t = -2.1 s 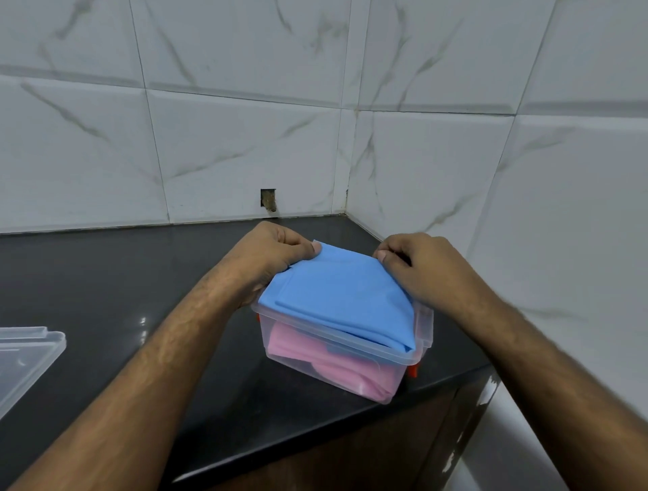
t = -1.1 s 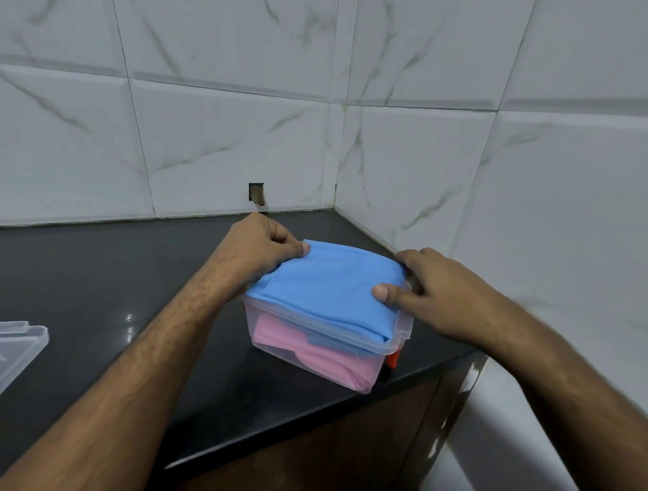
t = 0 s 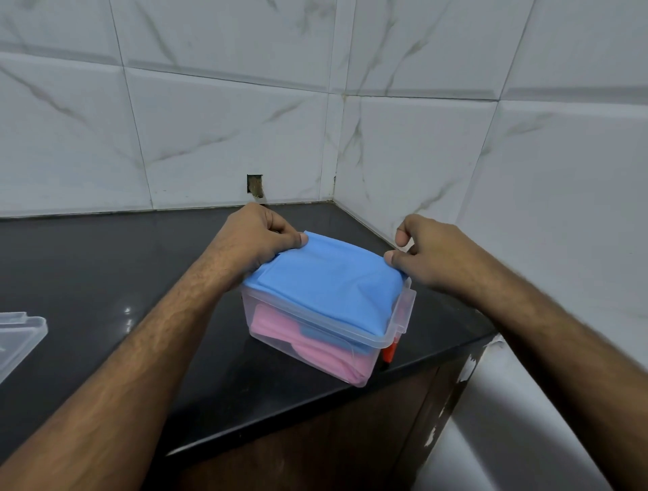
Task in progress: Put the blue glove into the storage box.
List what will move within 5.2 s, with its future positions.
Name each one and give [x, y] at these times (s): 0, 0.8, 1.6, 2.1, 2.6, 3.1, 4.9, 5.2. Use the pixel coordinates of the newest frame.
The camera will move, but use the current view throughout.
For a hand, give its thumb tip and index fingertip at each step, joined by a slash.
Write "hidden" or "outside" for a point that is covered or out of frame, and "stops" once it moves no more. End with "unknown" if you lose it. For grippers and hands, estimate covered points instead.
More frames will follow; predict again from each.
folded blue glove: [330, 282] [326, 291] [316, 281] [328, 289] [322, 289] [325, 291] [320, 301] [320, 301]
left hand: [307, 238]/[302, 246] [294, 254]/[286, 259] [299, 200]/[280, 234] [315, 287]/[330, 257] [322, 299]/[328, 257] [307, 300]/[322, 253] [264, 289]/[317, 254] [271, 275]/[316, 245]
right hand: [386, 252]/[398, 247] [373, 264]/[363, 265] [346, 252]/[356, 248] [355, 251]/[360, 254] [328, 285]/[355, 270] [338, 321]/[354, 269] [348, 313]/[353, 272] [343, 331]/[327, 253]

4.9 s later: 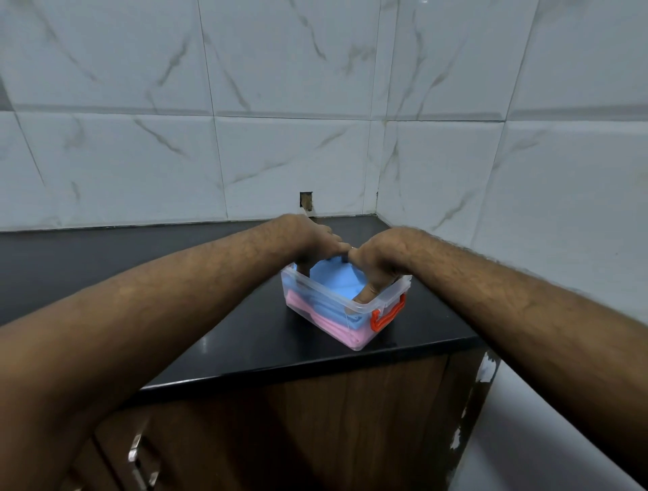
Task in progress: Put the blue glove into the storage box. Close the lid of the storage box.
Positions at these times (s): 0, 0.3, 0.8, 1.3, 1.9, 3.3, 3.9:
clear plastic lid: [132, 300] [132, 300] [132, 300] [132, 300] [132, 300] [155, 286] [269, 225]
left hand: [300, 278]/[345, 254] [306, 268]/[345, 246] [293, 270]/[337, 252] [306, 231]/[319, 221] [206, 306]/[192, 280] [183, 327]/[89, 271] [271, 258]/[243, 237]
right hand: [358, 296]/[369, 267] [354, 310]/[350, 252] [359, 315]/[344, 254] [346, 269]/[357, 235] [217, 305]/[229, 274] [195, 283]/[202, 280] [302, 191]/[307, 188]

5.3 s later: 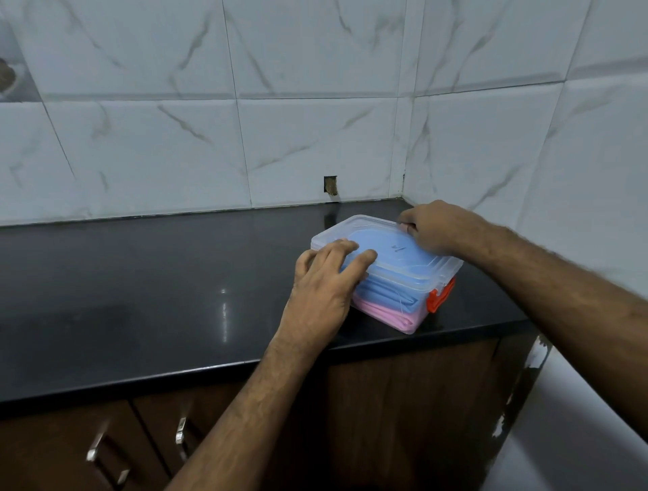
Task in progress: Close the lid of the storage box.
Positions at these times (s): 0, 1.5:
clear plastic lid: [388, 250] [431, 229]
clear storage box with red latches: [391, 282] [428, 258]
left hand: [352, 273]/[365, 254] [427, 274]/[395, 224]
right hand: [411, 223]/[403, 231] [435, 259]/[435, 243]

